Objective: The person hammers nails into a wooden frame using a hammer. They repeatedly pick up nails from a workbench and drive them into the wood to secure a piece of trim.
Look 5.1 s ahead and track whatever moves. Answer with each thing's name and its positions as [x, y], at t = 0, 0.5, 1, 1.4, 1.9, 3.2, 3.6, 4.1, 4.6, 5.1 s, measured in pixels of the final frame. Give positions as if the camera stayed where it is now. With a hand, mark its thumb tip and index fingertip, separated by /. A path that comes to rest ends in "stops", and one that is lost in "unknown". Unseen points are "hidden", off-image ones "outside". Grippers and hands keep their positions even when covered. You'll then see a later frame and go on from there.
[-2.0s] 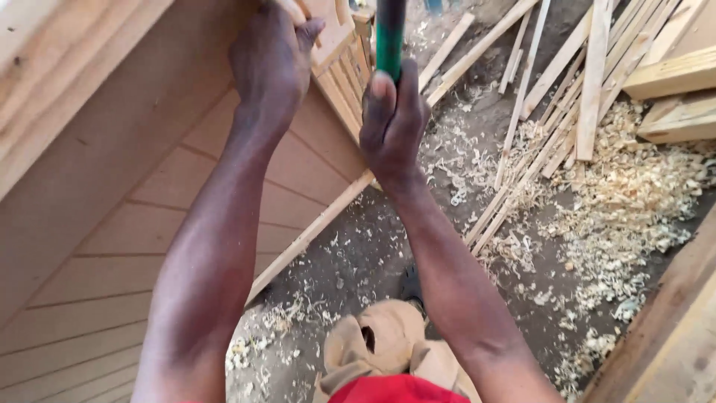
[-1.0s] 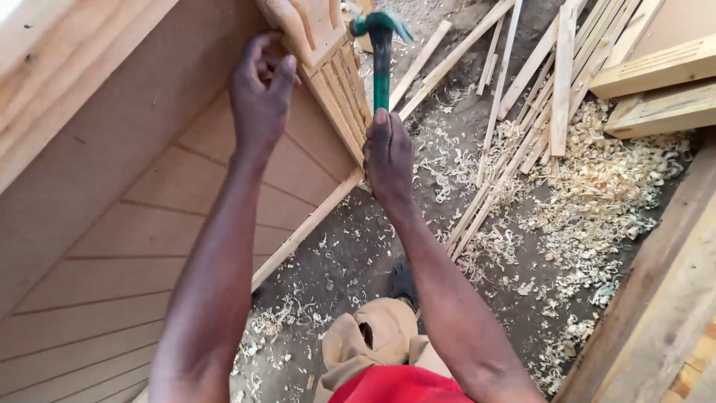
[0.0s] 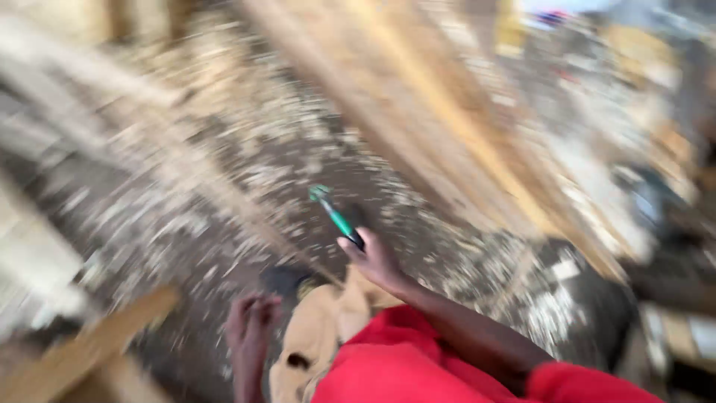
green claw hammer with black grip: [339, 221] [546, 113] [563, 116] [563, 116] [563, 116] [563, 116] [489, 167] [385, 239] [231, 346] outside
left hand: [257, 303]/[259, 299] [315, 255]/[319, 255] [489, 153]/[491, 154] [563, 85]/[565, 86] [571, 77]/[572, 74] [567, 124]/[563, 127] [511, 141]/[504, 141] [326, 336]/[322, 333] outside outside
right hand: [340, 238]/[355, 247] [560, 128]/[568, 126] [615, 96]/[612, 94] [647, 117]/[645, 115] [634, 84]/[653, 83] [575, 116]/[569, 122] unknown

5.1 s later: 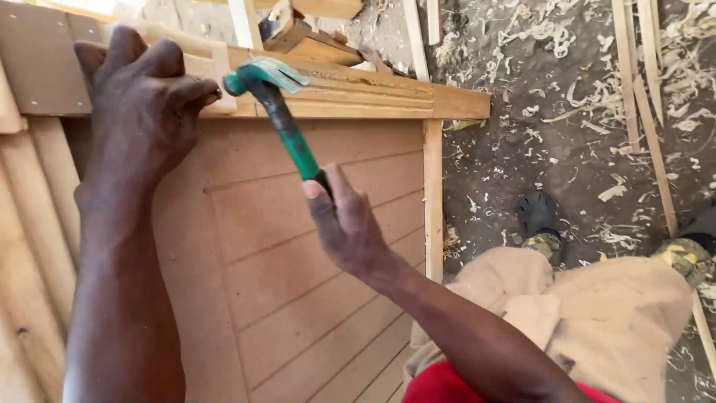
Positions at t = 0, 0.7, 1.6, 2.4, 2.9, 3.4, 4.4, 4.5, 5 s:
green claw hammer with black grip: [293, 140] [278, 138] [284, 140] [264, 142] [254, 153] [318, 126] [398, 139] [392, 137] [302, 123]
small steel nail: hidden hidden hidden hidden hidden hidden [349, 159] [339, 155] [206, 32]
left hand: [214, 80]/[218, 89] [214, 92]/[214, 92] [208, 124]/[166, 57] [192, 117]/[163, 75] [190, 120]/[167, 96] unknown
right hand: [311, 185]/[318, 199] [293, 178]/[304, 189] [302, 175]/[313, 191] [288, 176]/[299, 187] [279, 181]/[294, 189] [303, 165]/[307, 170] [356, 160]/[356, 163] [343, 157]/[343, 161] [296, 170]/[313, 173]

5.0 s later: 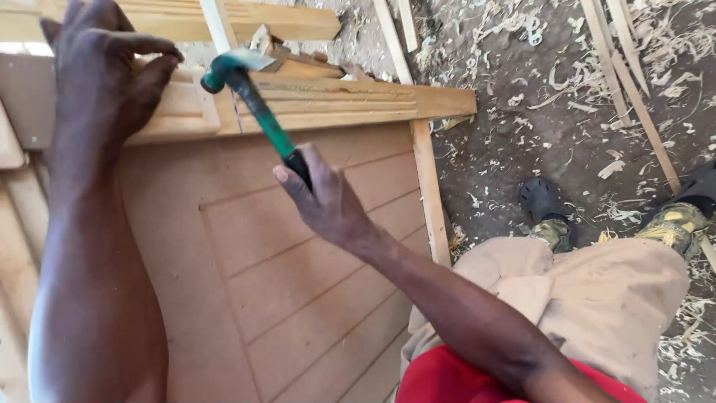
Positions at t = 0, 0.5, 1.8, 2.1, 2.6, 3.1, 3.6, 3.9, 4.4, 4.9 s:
green claw hammer with black grip: [268, 125] [233, 101] [252, 76] [265, 69] [242, 78] [233, 96] [258, 69] [268, 81] [240, 108] [261, 102]
left hand: [172, 58]/[169, 45] [175, 70]/[178, 58] [132, 63]/[168, 53] [103, 76]/[127, 37] [118, 58]/[117, 23] [115, 51]/[114, 24] [107, 54]/[107, 26] [110, 55]/[104, 32] [91, 41]/[94, 22] [91, 42]/[89, 33]
right hand: [275, 174]/[294, 177] [245, 152]/[261, 156] [267, 119]/[276, 138] [269, 119]/[273, 137] [266, 114]/[278, 135] [269, 125]/[272, 139] [256, 120]/[262, 138] [261, 128]/[270, 142] [259, 140]/[273, 149] [264, 139]/[274, 147]

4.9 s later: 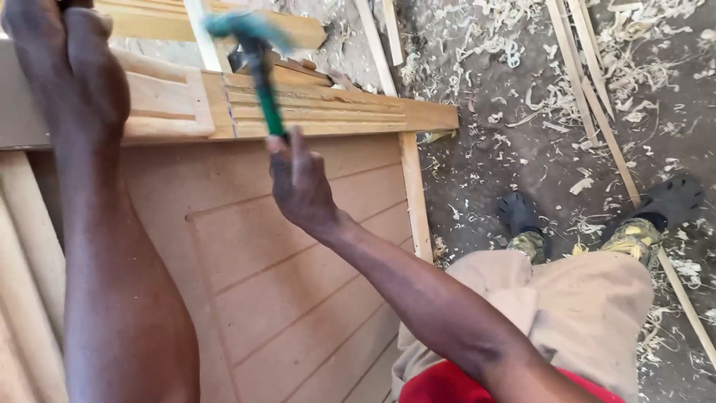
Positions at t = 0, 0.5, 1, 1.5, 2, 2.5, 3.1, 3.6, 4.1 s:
green claw hammer with black grip: [267, 101] [352, 113] [317, 151] [194, 162] [149, 187] [113, 209] [85, 216] [95, 195] [124, 193]
small steel nail: hidden hidden [303, 205] [42, 146] [24, 148] hidden hidden hidden hidden
left hand: [74, 18]/[71, 8] [318, 128]/[328, 117] [301, 209]/[301, 208] [33, 164]/[48, 151] outside/[43, 150] [14, 171]/[59, 162] outside [68, 189]/outside [133, 119]/[79, 123]
right hand: [270, 140]/[277, 150] [334, 160]/[345, 161] [303, 193]/[316, 207] [208, 242]/[244, 218] [175, 251]/[218, 234] [150, 268]/[193, 252] [126, 281]/[175, 252] [141, 276]/[209, 237] [158, 267]/[211, 235]

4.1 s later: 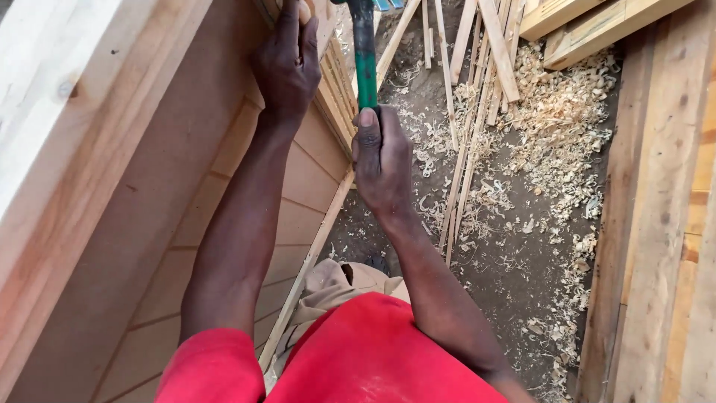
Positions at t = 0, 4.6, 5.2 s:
green claw hammer with black grip: [366, 69] [600, 322] outside
left hand: [315, 19]/outside [464, 190]/[461, 195] outside
right hand: [364, 119]/[351, 126] [580, 342]/[567, 335] outside

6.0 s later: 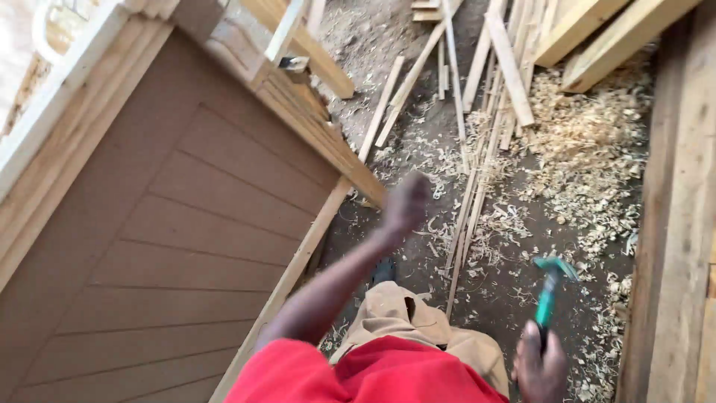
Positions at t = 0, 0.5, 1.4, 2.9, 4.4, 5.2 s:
green claw hammer with black grip: [545, 308] [298, 112] [214, 60] [265, 95] [280, 104] [279, 77]
small steel nail: hidden [190, 41] [189, 41] [237, 46] [247, 55] [254, 51]
left hand: [421, 192]/[430, 187] [183, 48]/[190, 50] [176, 56]/[181, 42] [210, 54]/[223, 41] [235, 57]/[233, 67] [243, 62]/[244, 68]
right hand: [529, 325]/[517, 339] [292, 140]/[300, 152] [211, 88]/[230, 102] [256, 112]/[254, 123] [271, 120]/[265, 135] [270, 99]/[266, 109]

